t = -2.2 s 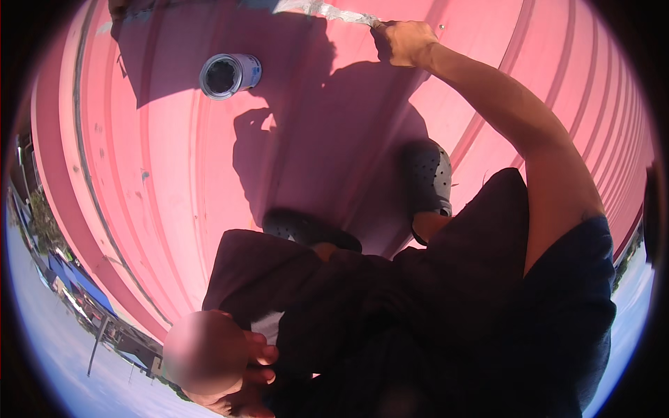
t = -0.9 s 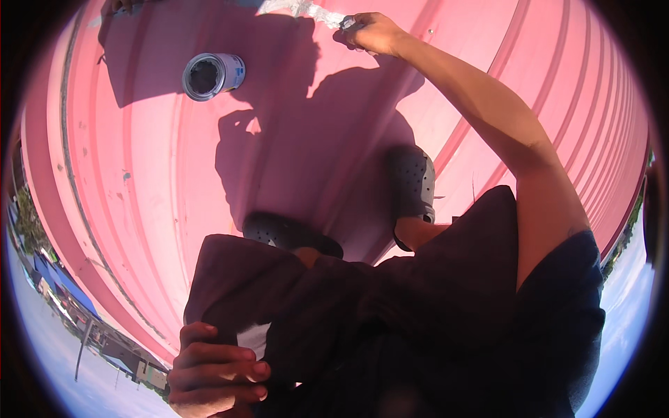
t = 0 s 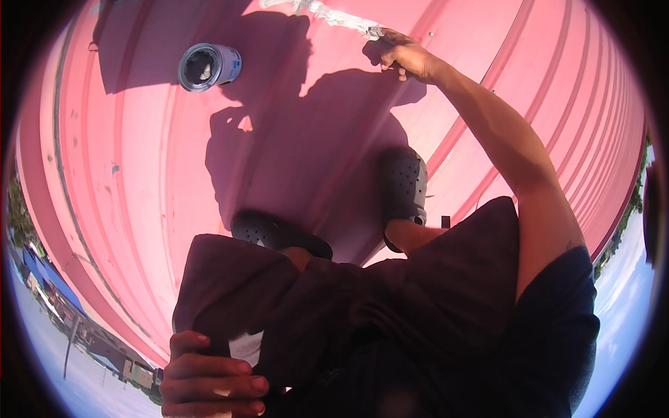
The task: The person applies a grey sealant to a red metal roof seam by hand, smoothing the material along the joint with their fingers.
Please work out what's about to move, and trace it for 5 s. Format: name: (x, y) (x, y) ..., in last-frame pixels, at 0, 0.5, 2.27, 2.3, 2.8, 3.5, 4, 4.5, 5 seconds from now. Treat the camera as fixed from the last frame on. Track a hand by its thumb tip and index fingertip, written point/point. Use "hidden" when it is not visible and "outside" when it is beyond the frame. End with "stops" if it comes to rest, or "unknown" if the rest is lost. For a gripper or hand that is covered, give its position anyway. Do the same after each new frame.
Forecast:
lump of grey sealant putty: (374, 32) (370, 32) (355, 29) (352, 28) (322, 20) (262, 23) (271, 25) hidden hidden
left hand: outside/(244, 410) outside/(242, 413) outside/(226, 396) outside/(226, 397) outside/(236, 403) outside/(248, 397) (183, 114)/(148, 127) (190, 106)/(154, 118) (189, 105)/(154, 116)
right hand: (385, 63)/(377, 34) (380, 72)/(372, 36) (350, 64)/(358, 32) (346, 63)/(355, 31) (301, 61)/(307, 32) (281, 71)/(271, 24) (287, 64)/(270, 28) (242, 87)/(222, 61) (247, 79)/(237, 54)

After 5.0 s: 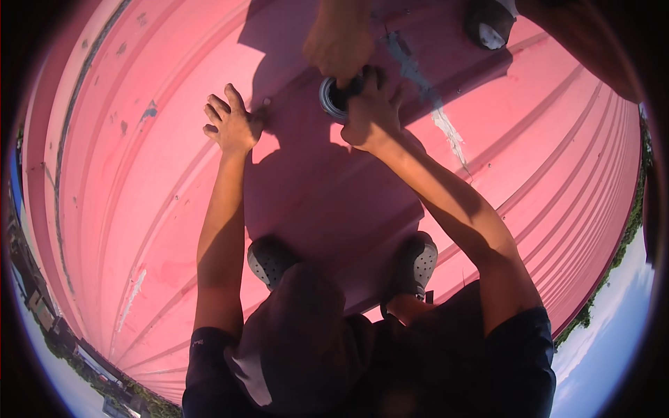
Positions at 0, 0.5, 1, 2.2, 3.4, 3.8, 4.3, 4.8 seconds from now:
lump of grey sealant putty: hidden hidden (543, 135) (512, 158) (399, 225) (385, 228) (389, 218) (412, 203)
left hand: (267, 103)/(224, 87) (273, 102)/(229, 86) (266, 99)/(222, 84) (334, 183)/(343, 141) (332, 181)/(351, 149) (328, 184)/(350, 146) (323, 185)/(345, 146) (319, 187)/(339, 147)
right hand: (348, 121)/(352, 93) (369, 122)/(365, 82) (535, 190)/(549, 137) (501, 181)/(512, 158) (402, 243)/(400, 223) (388, 243)/(384, 228) (392, 238)/(387, 218) (412, 227)/(406, 201)

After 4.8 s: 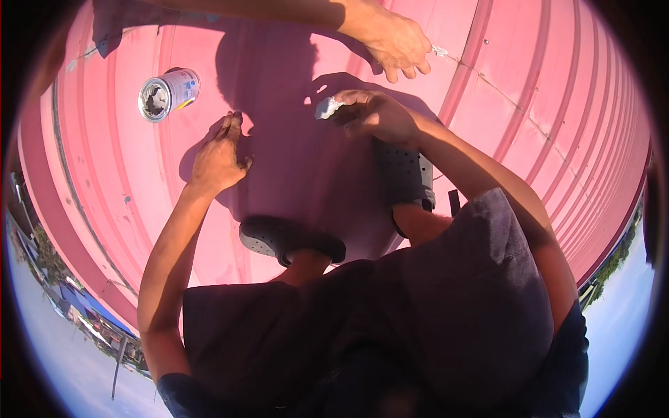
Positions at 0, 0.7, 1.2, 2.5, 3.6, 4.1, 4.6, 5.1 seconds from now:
lump of grey sealant putty: (327, 108) (346, 108) (337, 125) (354, 116) (502, 98) (456, 75) (508, 104) (510, 117)
left hand: (243, 161)/(233, 116) (245, 155)/(243, 110) (246, 164)/(246, 114) (250, 163)/(241, 114) (248, 137)/(254, 91) (245, 125)/(253, 72) (264, 139)/(255, 77) unknown
right hand: (345, 133)/(323, 110) (352, 127)/(340, 113) (351, 145)/(336, 124) (367, 134)/(355, 113) (486, 104)/(499, 98) (441, 95)/(457, 75) (495, 116)/(516, 116) (490, 118)/(514, 119)

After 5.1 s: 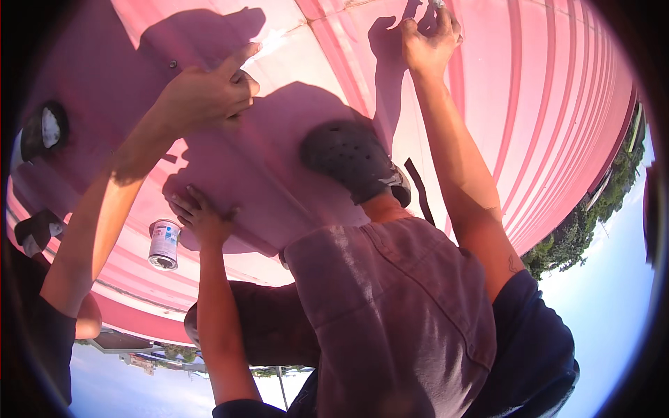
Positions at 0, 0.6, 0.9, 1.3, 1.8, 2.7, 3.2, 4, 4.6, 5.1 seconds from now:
lump of grey sealant putty: (436, 4) (427, 0) (435, 3) (429, 3) (427, 3) outside outside outside outside (388, 4)
right hand: (413, 23)/(442, 4) (396, 18)/outside (398, 20)/(438, 4) (391, 19)/(427, 1) (391, 21)/(423, 1) (401, 16)/outside (373, 20)/(395, 0) (390, 19)/(410, 1) (406, 8)/outside (375, 29)/(401, 6)

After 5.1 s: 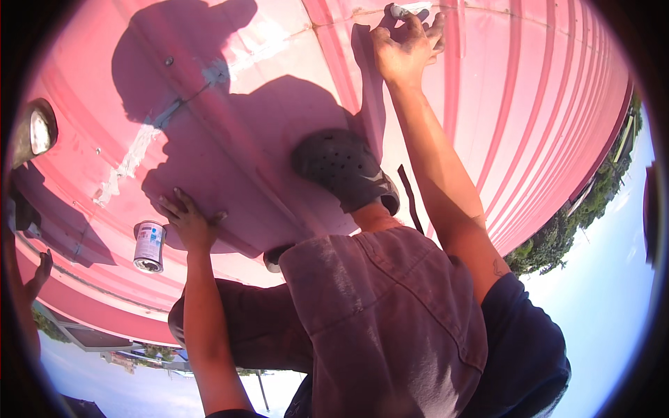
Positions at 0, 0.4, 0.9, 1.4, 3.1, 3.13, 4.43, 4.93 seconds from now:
lump of grey sealant putty: (399, 13) (410, 12) (424, 10) (403, 12) (363, 16) (365, 17) outside outside
right hand: (383, 36)/(412, 16) (394, 29)/(402, 14) (403, 29)/(408, 8) (377, 29)/(373, 23) (359, 55)/(367, 21) (359, 55)/(365, 20) (401, 32)/outside (377, 38)/outside

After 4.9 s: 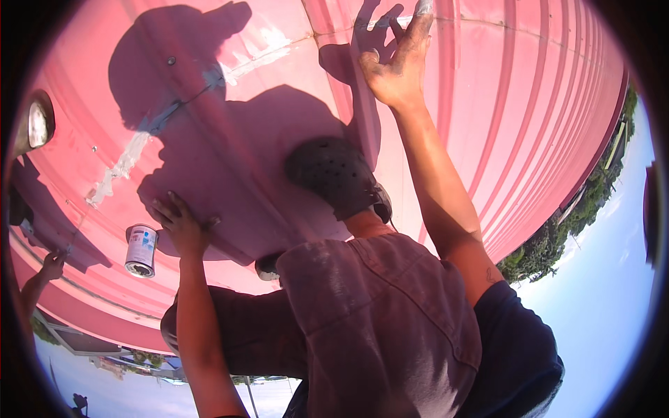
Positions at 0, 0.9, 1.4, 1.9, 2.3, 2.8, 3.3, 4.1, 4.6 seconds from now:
lump of grey sealant putty: (423, 6) (357, 9) (359, 8) (444, 7) (394, 7) (324, 12) (258, 32) (464, 115) (504, 188)
right hand: (368, 51)/(423, 4) (316, 69)/(360, 5) (323, 64)/(367, 8) (394, 42)/(440, 5) (355, 56)/(395, 1) (294, 85)/(325, 12) (260, 100)/(260, 31) (418, 152)/(459, 101) (477, 208)/(505, 182)

